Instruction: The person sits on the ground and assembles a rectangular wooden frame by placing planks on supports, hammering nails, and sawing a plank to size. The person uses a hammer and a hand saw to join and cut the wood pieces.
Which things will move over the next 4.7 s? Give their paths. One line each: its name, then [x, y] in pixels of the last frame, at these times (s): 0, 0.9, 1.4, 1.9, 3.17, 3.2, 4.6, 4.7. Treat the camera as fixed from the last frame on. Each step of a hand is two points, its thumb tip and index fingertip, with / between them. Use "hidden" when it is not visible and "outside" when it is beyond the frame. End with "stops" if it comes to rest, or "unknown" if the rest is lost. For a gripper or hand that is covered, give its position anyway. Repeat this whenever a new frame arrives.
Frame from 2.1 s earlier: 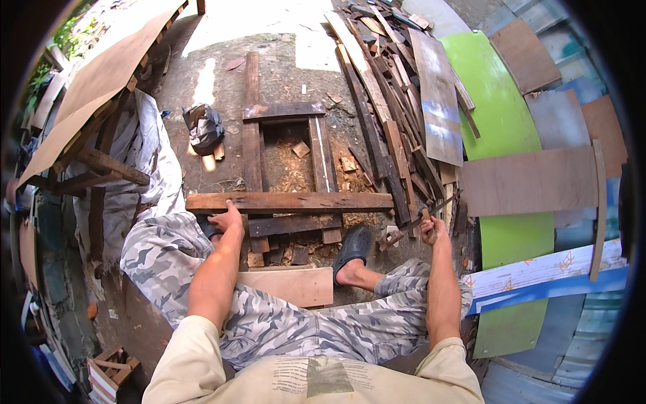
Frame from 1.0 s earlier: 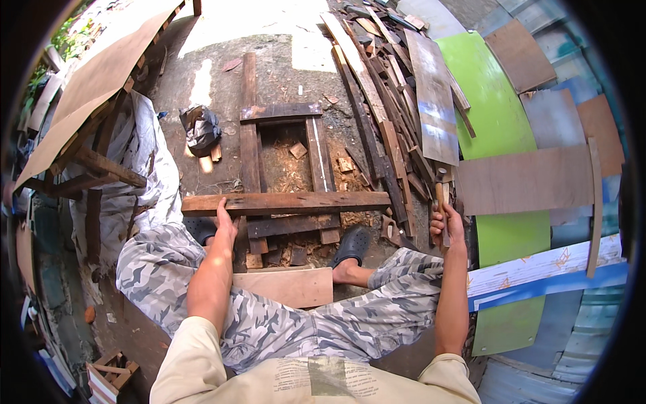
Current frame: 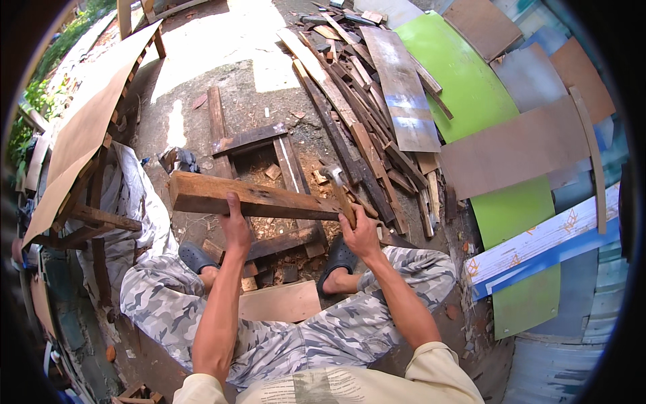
thick brown wooden plank: [264, 201] [283, 195] [290, 200] [289, 203] [283, 208] [282, 207] [283, 218] [288, 218]
claw hammer with wooden handle: [340, 192] [360, 222] [354, 228] [350, 223] [352, 208] [354, 210] [362, 206] [353, 225]
left hand: [234, 194]/[233, 188] [290, 195]/[282, 190] [288, 200]/[278, 194] [278, 203]/[268, 194] [289, 215]/[280, 205] [290, 216]/[280, 204] [286, 228]/[261, 195] [290, 230]/[265, 196]
right hand: [342, 216]/[349, 207] [356, 238]/[365, 238] [354, 244]/[363, 243] [353, 236]/[361, 236] [346, 229]/[355, 226] [346, 231]/[356, 228] [353, 223]/[360, 226] [352, 233]/[359, 236]

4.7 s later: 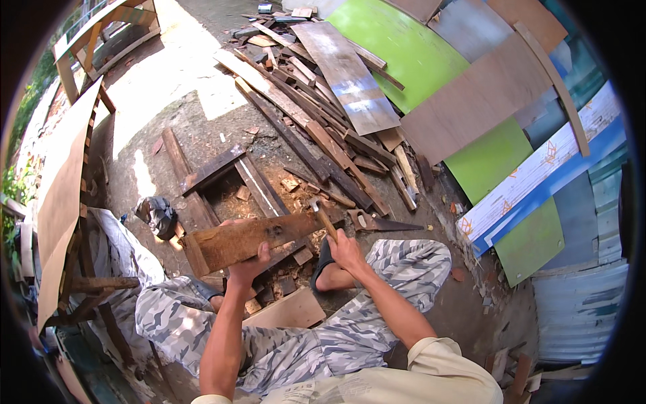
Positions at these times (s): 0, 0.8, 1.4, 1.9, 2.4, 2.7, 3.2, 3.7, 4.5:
thick brown wooden plank: [259, 237] [258, 239] [258, 234] [255, 233] [253, 232] [248, 230] [249, 230] [248, 231] [250, 237]
claw hammer with wooden handle: [326, 222] [348, 198] [337, 230] [333, 229] [338, 227] [360, 212] [353, 211] [336, 224] [331, 230]
left hand: [265, 247]/[232, 223] [256, 250]/[220, 227] [240, 246]/[212, 224] [230, 244]/[207, 226] [220, 239]/[205, 229] [210, 235]/[200, 230] [209, 236]/[192, 227] [206, 237]/[191, 227] [202, 248]/[193, 230]
right hand: [327, 231]/[336, 231] [335, 218]/[341, 221] [323, 245]/[330, 250] [325, 241]/[329, 245] [326, 239]/[329, 247] [334, 228]/[334, 234] [331, 224]/[329, 238] [323, 233]/[323, 248] [320, 243]/[329, 248]

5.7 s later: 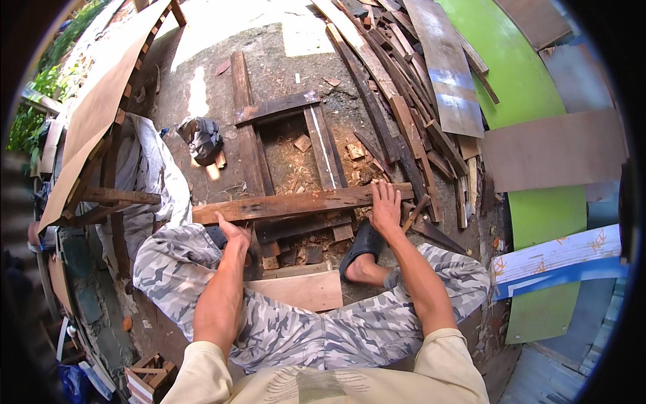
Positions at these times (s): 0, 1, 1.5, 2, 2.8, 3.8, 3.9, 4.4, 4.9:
thick brown wooden plank: [303, 203] [331, 194] [333, 194] [332, 193] [304, 196] stops
claw hammer with wooden handle: [415, 213] [415, 213] [415, 213] [415, 213] [415, 213] [414, 220] [405, 213] [390, 221] [390, 221]
left hand: [214, 210]/[231, 205] [270, 213]/[251, 193] [273, 214]/[254, 193] [270, 220]/[258, 195] [237, 226]/[233, 201] [342, 252]/[346, 220] [342, 250]/[344, 218] stops
right hand: [372, 211]/[374, 183] [393, 187]/[387, 173] [382, 204]/[407, 195] [377, 185]/[379, 194] [360, 184]/[356, 191] [401, 224]/[407, 223] [390, 223]/[396, 219] [394, 222]/[411, 213] [424, 209]/[430, 193]

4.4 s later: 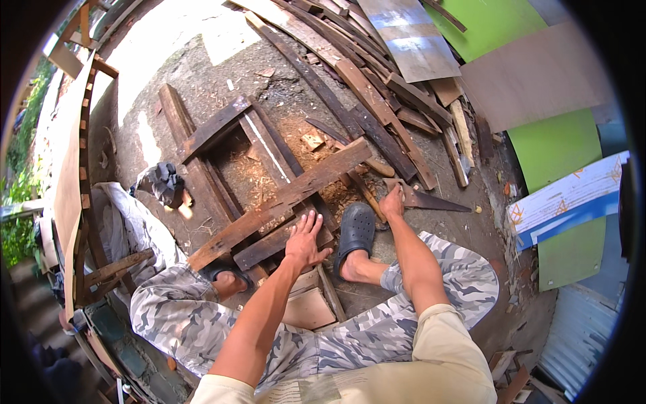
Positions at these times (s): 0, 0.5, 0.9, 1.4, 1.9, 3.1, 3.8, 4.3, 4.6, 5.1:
thick brown wooden plank: [283, 200] [283, 200] [283, 200] [283, 200] [284, 201] [261, 210] [264, 205] [281, 197] stops
hand saw with wooden handle: [426, 201] [432, 195] [442, 157] [308, 248] [327, 229] [329, 238] [291, 276] [273, 268] [276, 282] [276, 270]
left hand: [330, 253]/[319, 216] [330, 248]/[321, 212] [311, 239]/[306, 223] [265, 218]/[237, 211] [283, 195]/[279, 193] [294, 248]/[289, 243] [270, 238]/[259, 229] [274, 203]/[261, 196] [274, 201]/[261, 197] [273, 200]/[265, 203]
right hand: [383, 199]/[399, 184] [409, 178]/[411, 158] [486, 153]/[506, 135] [375, 280]/[400, 238] [394, 257]/[413, 226] [365, 268]/[382, 255] [315, 263]/[323, 232] [318, 299]/[326, 274] [305, 313]/[309, 290] [305, 321]/[309, 299]

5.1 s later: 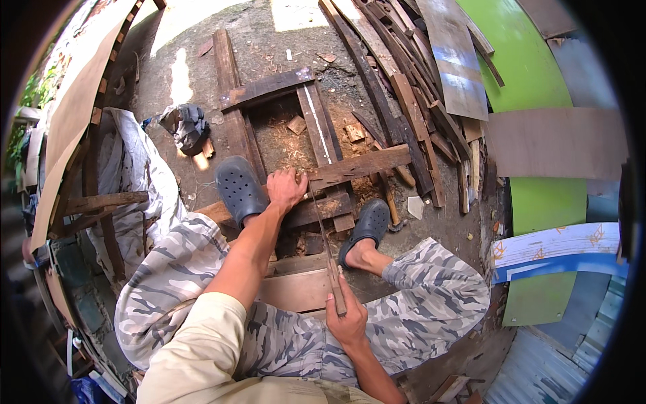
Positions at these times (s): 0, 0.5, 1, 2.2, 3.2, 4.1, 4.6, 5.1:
hand saw with wooden handle: [325, 240] [323, 236] [324, 235] [317, 210] [313, 187] [318, 200] [319, 210] [322, 214]
right hand: [329, 298]/[340, 276] [329, 279]/[339, 257] [331, 282]/[343, 258] [319, 246]/[326, 224] [316, 214]/[321, 193] [331, 241]/[335, 217] [329, 251]/[336, 223] [334, 259]/[340, 231]

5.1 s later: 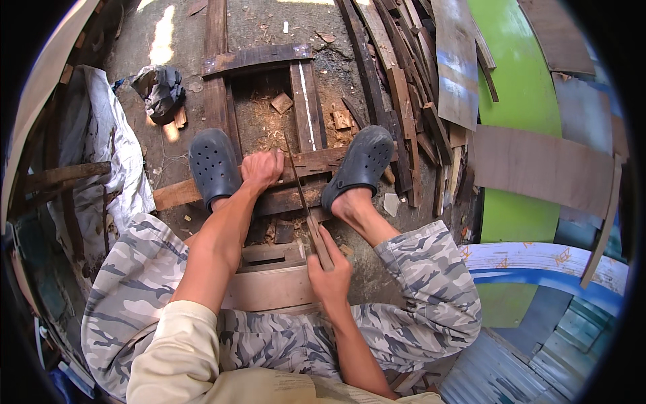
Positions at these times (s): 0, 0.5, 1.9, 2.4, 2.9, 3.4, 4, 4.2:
hand saw with wooden handle: [305, 204] [307, 213] [294, 163] [296, 162] [295, 155] [294, 155] [295, 161] [308, 223]
left hand: [280, 150]/[270, 165] [281, 146]/[272, 161] [275, 196]/[272, 147] [278, 193]/[273, 147] [280, 192]/[275, 149] [280, 194]/[273, 152] stops
right hand: [314, 254]/[323, 224] [318, 268]/[324, 238] [298, 202]/[305, 178] [300, 199]/[307, 176] [298, 189]/[305, 167] [295, 193]/[303, 171] [296, 194]/[304, 170] [319, 276]/[325, 245]

